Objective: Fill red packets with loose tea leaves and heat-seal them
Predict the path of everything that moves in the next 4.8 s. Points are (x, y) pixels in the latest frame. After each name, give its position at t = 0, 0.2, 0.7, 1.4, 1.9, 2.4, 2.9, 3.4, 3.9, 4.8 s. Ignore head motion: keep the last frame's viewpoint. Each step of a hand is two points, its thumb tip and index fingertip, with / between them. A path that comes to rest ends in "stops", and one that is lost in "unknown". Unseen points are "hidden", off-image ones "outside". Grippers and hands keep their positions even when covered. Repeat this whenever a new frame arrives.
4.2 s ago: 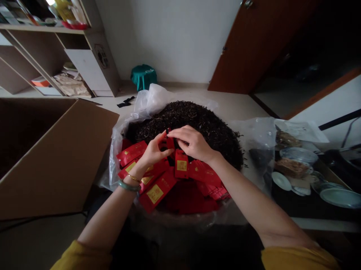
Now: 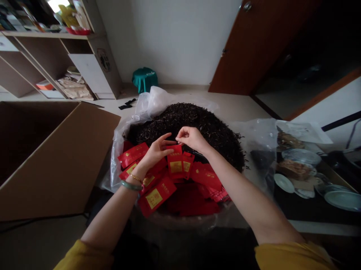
red tea packet with gold label: (175, 161) (176, 163) (180, 151) (190, 165) (185, 168) (186, 169) (186, 175) (187, 176) (187, 174) (187, 173)
black handheld heat sealer: hidden hidden hidden hidden (210, 152) (209, 150) (201, 160) (198, 162) (202, 160) (202, 160)
left hand: (175, 150)/(171, 133) (176, 152)/(173, 135) (183, 161)/(182, 153) (192, 174)/(189, 164) (197, 174)/(191, 170) (197, 175)/(191, 168) (199, 179)/(193, 174) stops
right hand: (173, 139)/(178, 138) (174, 147)/(174, 142) (181, 141)/(183, 140) (185, 155)/(187, 158) (205, 153)/(202, 148) (208, 154)/(208, 146) (199, 169)/(193, 153) (197, 166)/(190, 158) stops

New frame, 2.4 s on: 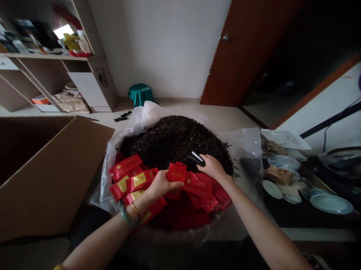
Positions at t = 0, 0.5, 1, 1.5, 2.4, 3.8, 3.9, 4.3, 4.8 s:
red tea packet with gold label: (176, 179) (176, 185) (177, 187) (177, 185) (177, 183) (178, 190) (179, 192) (178, 190) (160, 180)
red tea packet with gold label: hidden hidden hidden hidden hidden (198, 188) (197, 187) (194, 183) (195, 181)
black handheld heat sealer: (199, 160) (186, 169) (184, 172) (187, 169) (187, 169) (202, 165) stops
left hand: (186, 184)/(181, 178) (188, 189)/(183, 184) (187, 190)/(183, 185) (186, 189)/(182, 184) (186, 187)/(182, 183) (178, 171)/(175, 181) (181, 174)/(178, 178) (175, 172)/(179, 171) (160, 162)/(161, 153)
right hand: (199, 164)/(199, 156) (188, 179)/(182, 163) (186, 176)/(180, 168) (187, 174)/(181, 166) (187, 175)/(182, 167) (180, 174)/(181, 178) (180, 177)/(179, 178) (199, 191)/(197, 178) (208, 181)/(201, 181)

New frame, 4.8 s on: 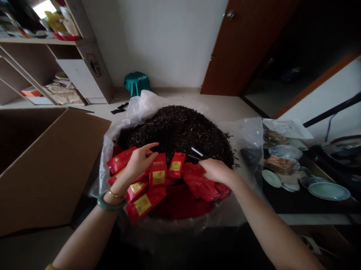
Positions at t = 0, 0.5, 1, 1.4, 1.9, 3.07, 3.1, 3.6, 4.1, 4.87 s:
red tea packet with gold label: (195, 173) (186, 173) (185, 163) (184, 163) (183, 166) (183, 169) (183, 170) (186, 171) (181, 168) (175, 166)
left hand: (158, 154)/(160, 145) (170, 162)/(171, 152) (178, 168)/(180, 170) (177, 169)/(178, 172) (177, 169)/(178, 174) (176, 174)/(174, 171) (177, 174)/(175, 170) (178, 177)/(181, 165) (176, 171)/(184, 160) (173, 169)/(178, 156)
right hand: (207, 172)/(201, 172) (199, 165)/(190, 167) (195, 152)/(191, 145) (194, 153)/(190, 144) (192, 155)/(186, 150) (183, 171)/(181, 174) (183, 170)/(182, 173) (177, 180)/(178, 186) (185, 159)/(169, 164) (184, 161)/(171, 165)

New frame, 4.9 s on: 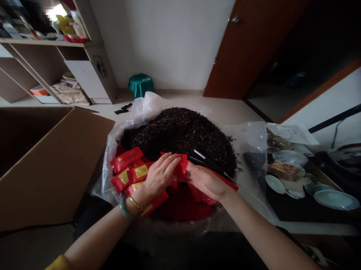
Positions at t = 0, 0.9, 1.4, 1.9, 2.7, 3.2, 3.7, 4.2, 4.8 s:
red tea packet with gold label: (179, 168) (150, 148) (154, 149) (155, 148) (165, 155) (164, 155) (162, 155) (161, 154) (160, 158)
handful of dark tea leaves: hidden hidden hidden (165, 144) (180, 144) (173, 149) (170, 144) (169, 143) (167, 146)
left hand: (175, 170)/(181, 158) (156, 148)/(148, 137) (158, 151)/(153, 139) (160, 151)/(155, 140) (168, 160)/(165, 146) (167, 159)/(161, 140) (165, 157)/(160, 144) (159, 153)/(162, 145) (156, 151)/(160, 150)

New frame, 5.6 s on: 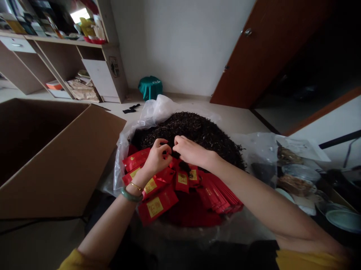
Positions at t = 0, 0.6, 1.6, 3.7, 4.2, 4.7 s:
red tea packet with gold label: (173, 162) (171, 161) (169, 159) (173, 153) stops
left hand: (167, 156)/(170, 155) (166, 154)/(169, 154) (168, 156)/(171, 155) (175, 157)/(170, 156) (177, 156)/(168, 157) (172, 156)/(173, 145)
right hand: (182, 153)/(176, 155) (176, 156)/(169, 151) (182, 145)/(180, 143) (181, 147)/(171, 142) (174, 148)/(171, 147) (169, 154)/(171, 159)

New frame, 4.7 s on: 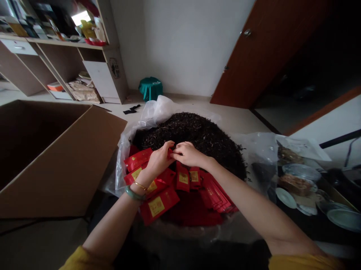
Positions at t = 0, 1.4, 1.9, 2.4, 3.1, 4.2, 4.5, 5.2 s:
red tea packet with gold label: (172, 154) hidden hidden hidden (174, 155) (175, 155) (175, 153) (183, 175)
left hand: (173, 156)/(174, 145) (172, 154)/(173, 156) (172, 154)/(173, 156) (171, 154)/(172, 156) (169, 156)/(172, 150) (170, 155)/(172, 147) (172, 150)/(172, 147) (188, 161)/(184, 166)
right hand: (170, 154)/(172, 159) (180, 161)/(175, 158) (180, 142)/(177, 139) (179, 142)/(172, 141) (179, 149)/(177, 152) (176, 157)/(178, 154) (178, 150)/(178, 149) (185, 160)/(187, 160)

